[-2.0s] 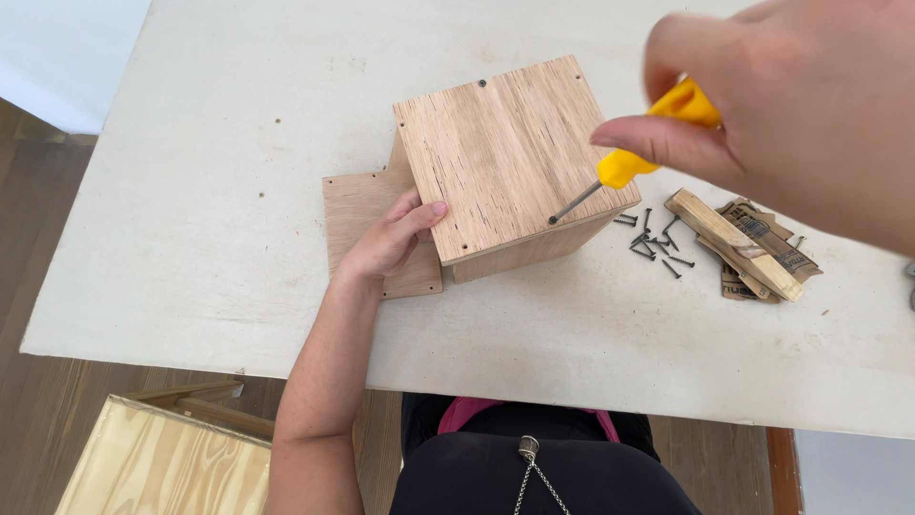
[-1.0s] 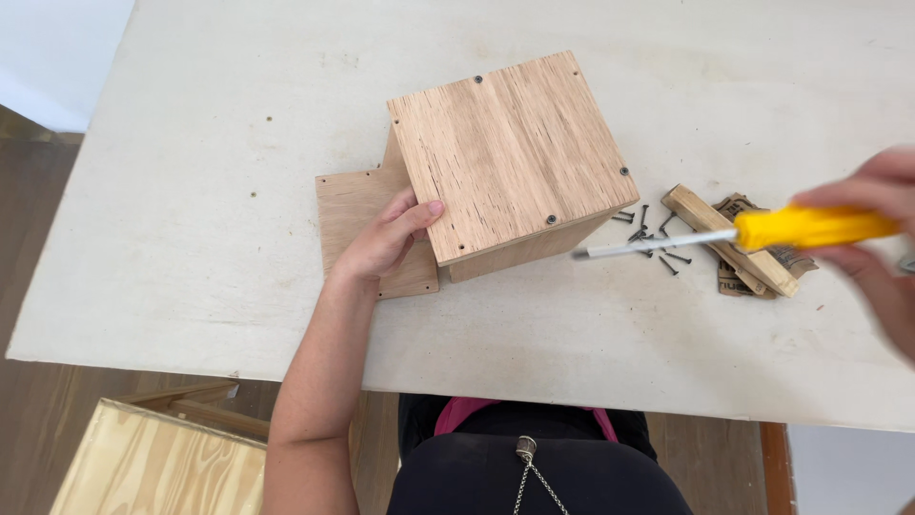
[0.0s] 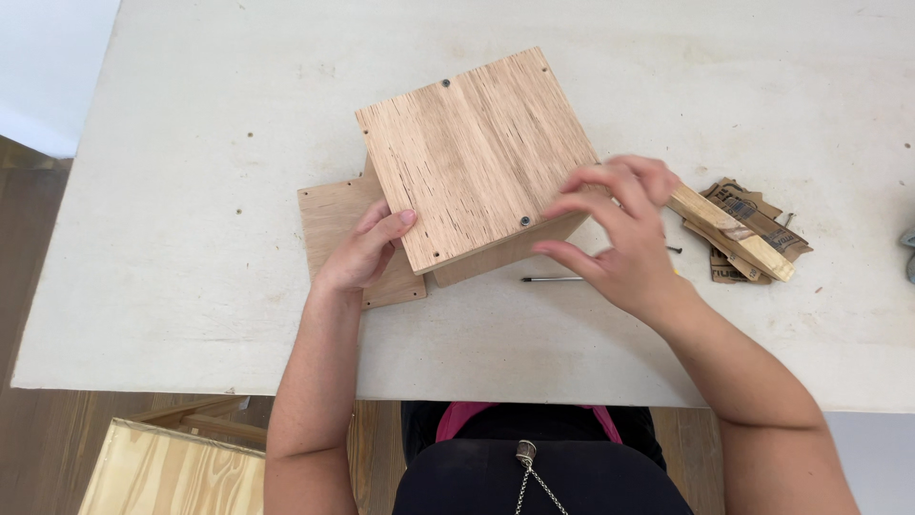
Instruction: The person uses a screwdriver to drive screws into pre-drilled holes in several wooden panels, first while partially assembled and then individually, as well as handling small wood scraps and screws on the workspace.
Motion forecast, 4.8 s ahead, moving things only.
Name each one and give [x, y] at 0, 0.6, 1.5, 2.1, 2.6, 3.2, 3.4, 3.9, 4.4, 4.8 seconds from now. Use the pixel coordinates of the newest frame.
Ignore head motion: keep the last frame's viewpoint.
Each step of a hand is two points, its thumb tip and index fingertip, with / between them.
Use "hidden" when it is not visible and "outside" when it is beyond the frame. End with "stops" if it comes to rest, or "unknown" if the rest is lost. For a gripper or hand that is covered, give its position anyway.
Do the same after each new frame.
plain square wooden panel: [493, 259] [487, 261] [482, 266] [480, 267] [477, 267] [473, 268] [482, 263] [484, 262] [502, 256] [505, 256]
small dark screw: [525, 220] [520, 224] [524, 223] [523, 224] [524, 223] [526, 225] [531, 221] [536, 220] [645, 187] [652, 215]
right hand: [538, 240]/[555, 208] [515, 223]/[521, 218] [505, 226]/[532, 218] [517, 231]/[498, 224] [507, 249]/[509, 219] [498, 250]/[526, 210] [520, 222]/[519, 226] [524, 226]/[525, 225] [623, 193]/[627, 190] [646, 226]/[650, 209]

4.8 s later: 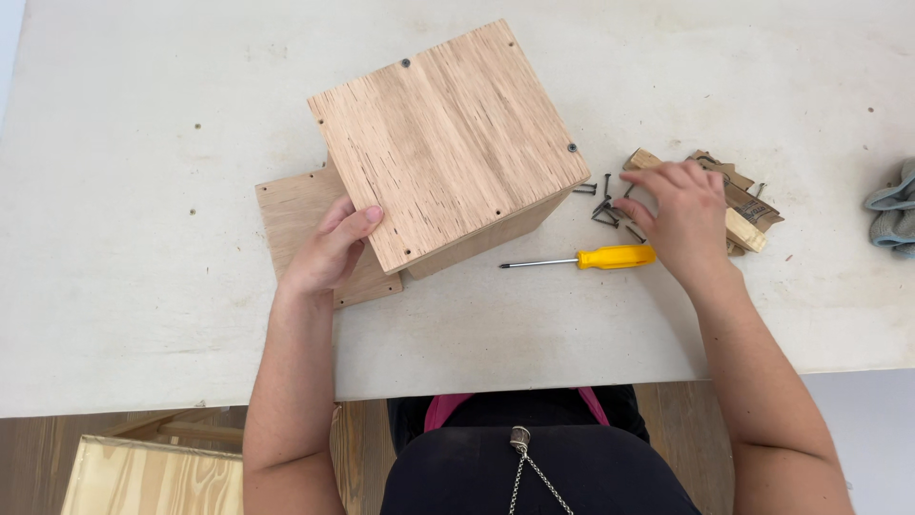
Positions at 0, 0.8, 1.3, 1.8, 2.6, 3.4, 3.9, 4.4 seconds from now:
yellow-handled screwdriver: [596, 259] [590, 260] [626, 243] [780, 104] [701, 37] [686, 37] [643, 21] [634, 50]
plain square wooden panel: [479, 245] [509, 325] stops
left hand: [388, 208]/[404, 184] [376, 188]/[404, 170] [384, 188]/[429, 191] [384, 190]/[390, 172] [385, 191]/[395, 172] [385, 191]/[393, 173] stops
right hand: [621, 204]/[624, 186] [605, 285]/[598, 246] [653, 259]/[647, 233] [901, 85]/[888, 26] outside outside outside outside

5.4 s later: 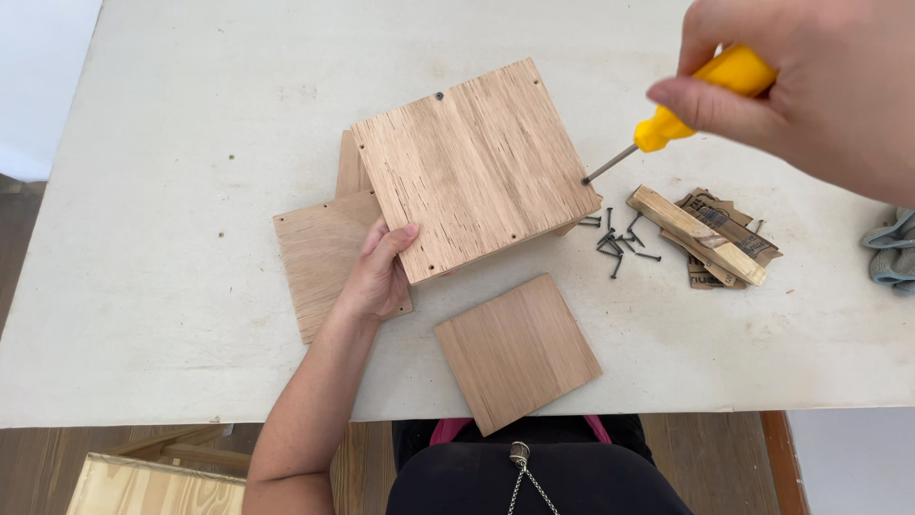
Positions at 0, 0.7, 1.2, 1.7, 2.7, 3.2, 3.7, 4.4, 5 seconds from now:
yellow-handled screwdriver: [666, 123] [657, 127] [647, 82] [658, 89] [679, 101] [693, 106] [684, 124] [700, 113] [675, 108]
right hand: [659, 84]/[710, 91] outside/[729, 76] outside/[685, 28] unknown

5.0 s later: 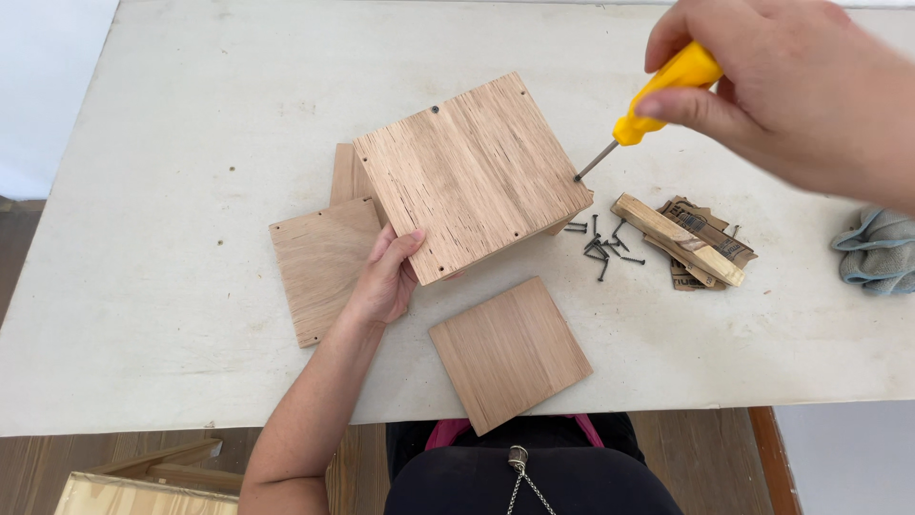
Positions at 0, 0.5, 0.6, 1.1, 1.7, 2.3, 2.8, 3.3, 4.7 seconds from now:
yellow-handled screwdriver: [646, 112] [648, 101] [656, 112] [643, 209] [604, 238] [576, 247] [691, 196] [656, 121] [594, 118]
partly assembled wooden box: [472, 176] [473, 180] [473, 181] [477, 174] [487, 181] [475, 171] [442, 161] [446, 163] [452, 161]
left hand: [418, 232]/[424, 213] [425, 241]/[429, 217] [422, 242]/[426, 218] [424, 231]/[423, 205] [426, 225]/[426, 203] [494, 220]/[471, 196] [483, 206]/[474, 181] [491, 210]/[485, 188] [499, 213]/[496, 193]
right hand: [638, 130]/[651, 84] [633, 37]/[677, 91] [651, 79]/[704, 91] [606, 223]/[615, 174] [581, 227]/[599, 234] [557, 237]/[576, 238] [667, 211]/[645, 175] [678, 81]/[696, 35] [567, 83]/[593, 51]

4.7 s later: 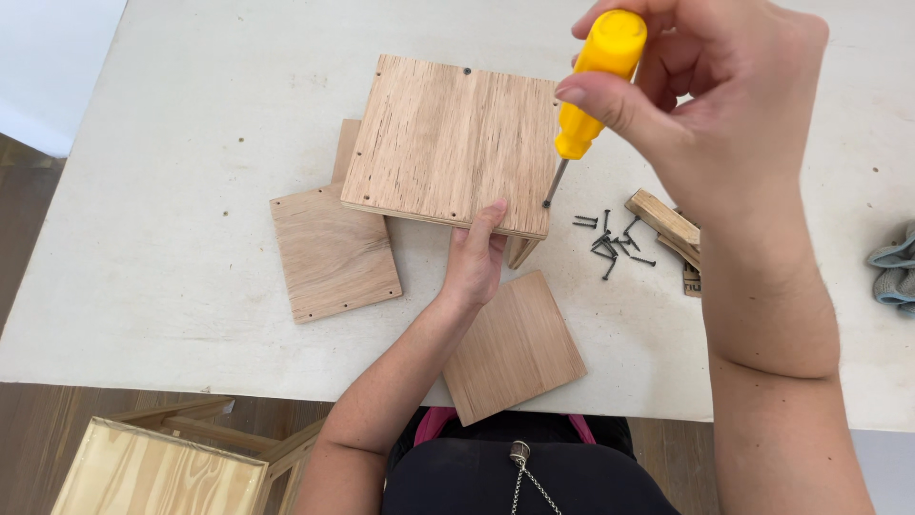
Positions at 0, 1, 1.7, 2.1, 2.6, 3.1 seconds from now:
yellow-handled screwdriver: [586, 112] hidden [640, 124] [616, 103] stops

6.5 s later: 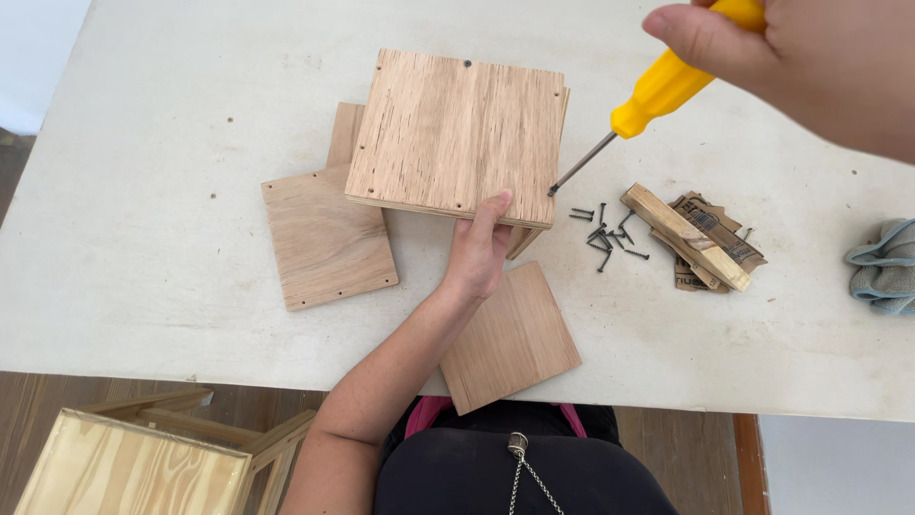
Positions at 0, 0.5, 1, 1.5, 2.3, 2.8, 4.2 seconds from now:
yellow-handled screwdriver: [650, 100] [624, 80] [632, 88] [637, 103] [600, 91] [613, 80] [617, 79]
right hand: [668, 5]/[757, 31] [645, 86]/[587, 52] [625, 105]/[627, 38] [608, 121]/[649, 60] [612, 47]/[616, 50] [676, 17]/[602, 42] outside

